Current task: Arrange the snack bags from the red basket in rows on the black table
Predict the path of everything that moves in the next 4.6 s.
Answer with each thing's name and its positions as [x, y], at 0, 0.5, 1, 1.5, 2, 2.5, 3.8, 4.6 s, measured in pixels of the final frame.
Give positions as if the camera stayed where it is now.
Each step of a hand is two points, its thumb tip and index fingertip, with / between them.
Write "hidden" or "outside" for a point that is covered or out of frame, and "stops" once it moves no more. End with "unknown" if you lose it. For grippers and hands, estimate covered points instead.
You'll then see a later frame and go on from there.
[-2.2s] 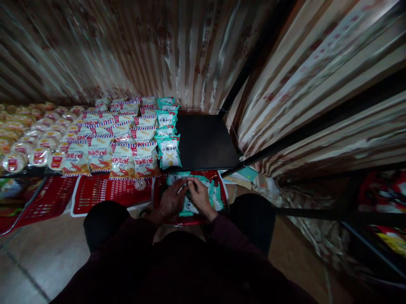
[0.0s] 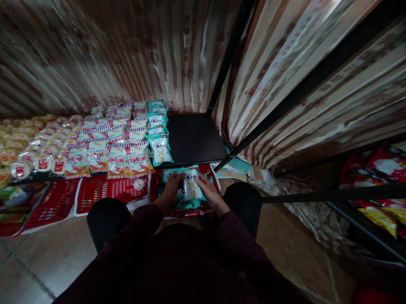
teal and white snack bag: [191, 187] [192, 175] [194, 173] [197, 171] [189, 172] [187, 175] [192, 171] [192, 157]
right hand: [196, 178]/[194, 174] [195, 185]/[199, 170] [196, 183]/[200, 168] [198, 182]/[204, 165] [189, 191]/[191, 171] [197, 183]/[194, 173] [190, 184]/[197, 165] [200, 167]/[200, 157]

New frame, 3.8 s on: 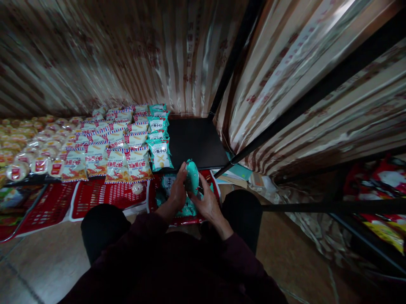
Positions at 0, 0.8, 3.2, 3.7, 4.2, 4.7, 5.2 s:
teal and white snack bag: [192, 178] [192, 163] [178, 116] [176, 116] stops
left hand: [187, 172]/[187, 164] [191, 169]/[184, 156] [185, 121]/[181, 121] [182, 120]/[180, 122] [183, 120]/[181, 120] [183, 122]/[181, 123] [189, 145]/[192, 144]
right hand: [190, 192]/[197, 172] [200, 174]/[201, 164] [185, 123]/[185, 119] [182, 122]/[181, 118] [183, 122]/[182, 118] [185, 125]/[185, 119] unknown

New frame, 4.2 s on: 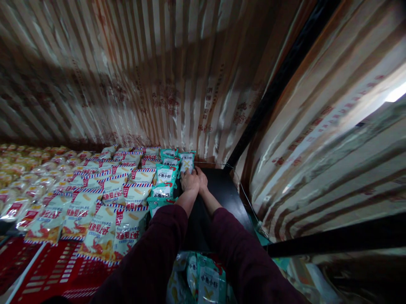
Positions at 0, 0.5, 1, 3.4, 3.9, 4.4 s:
teal and white snack bag: hidden hidden hidden outside outside [197, 299]
left hand: [194, 171]/[192, 170] [194, 175]/[191, 174] [200, 212]/[203, 208] [176, 269]/[171, 259] unknown

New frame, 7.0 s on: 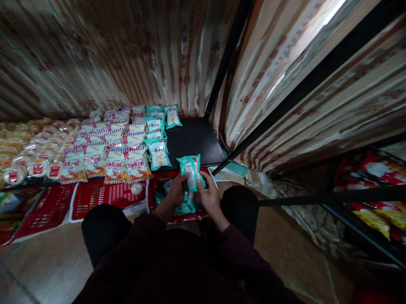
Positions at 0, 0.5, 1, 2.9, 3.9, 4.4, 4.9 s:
teal and white snack bag: [190, 173] [191, 173] [192, 171] [194, 150] [183, 129] [180, 125] [179, 122]
left hand: [191, 174]/[191, 171] [192, 172]/[190, 169] [192, 172]/[192, 165] [188, 161]/[188, 151] [183, 141]/[176, 134] [182, 134]/[175, 129] [182, 127]/[176, 126]
right hand: [200, 180]/[199, 173] [200, 180]/[201, 171] [199, 181]/[199, 171] [199, 156]/[199, 150] [186, 134]/[187, 133] [184, 129]/[184, 128] [183, 126]/[183, 125]

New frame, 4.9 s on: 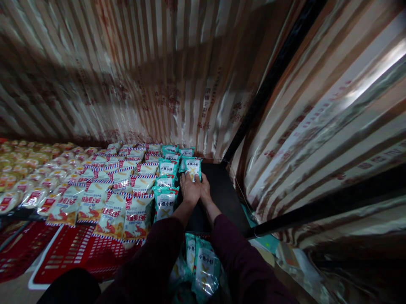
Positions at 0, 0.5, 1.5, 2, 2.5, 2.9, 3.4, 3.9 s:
left hand: [196, 176]/[188, 172] [194, 174]/[187, 172] [191, 174]/[184, 172] [192, 176]/[184, 173] [194, 189]/[195, 187] [195, 207]/[195, 202] [200, 253]/[202, 243] [199, 268]/[203, 261]
right hand: [197, 175]/[196, 172] [195, 174]/[197, 169] [192, 174]/[191, 170] [193, 177]/[196, 170] [195, 189]/[195, 181] [195, 204]/[194, 195] [201, 245]/[195, 233] [200, 259]/[195, 246]

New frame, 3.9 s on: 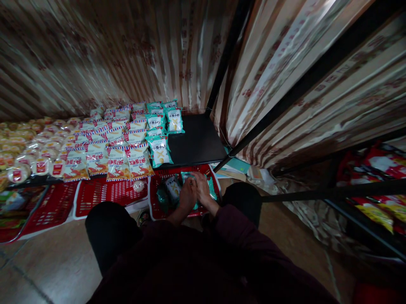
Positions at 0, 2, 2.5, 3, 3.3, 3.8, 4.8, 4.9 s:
teal and white snack bag: hidden [192, 189] [199, 185] [203, 182] [201, 176] [202, 171] [194, 173] [194, 173]
left hand: [193, 183]/[195, 180] [190, 190]/[189, 188] [193, 184]/[193, 183] [192, 180]/[194, 181] [190, 176]/[188, 170] [193, 174]/[196, 170] stops
right hand: [193, 180]/[189, 175] [197, 182]/[195, 184] [202, 180]/[200, 178] [203, 191]/[203, 175] [203, 185]/[203, 171] [201, 182]/[204, 166] [203, 181]/[204, 168] [205, 179]/[207, 168]

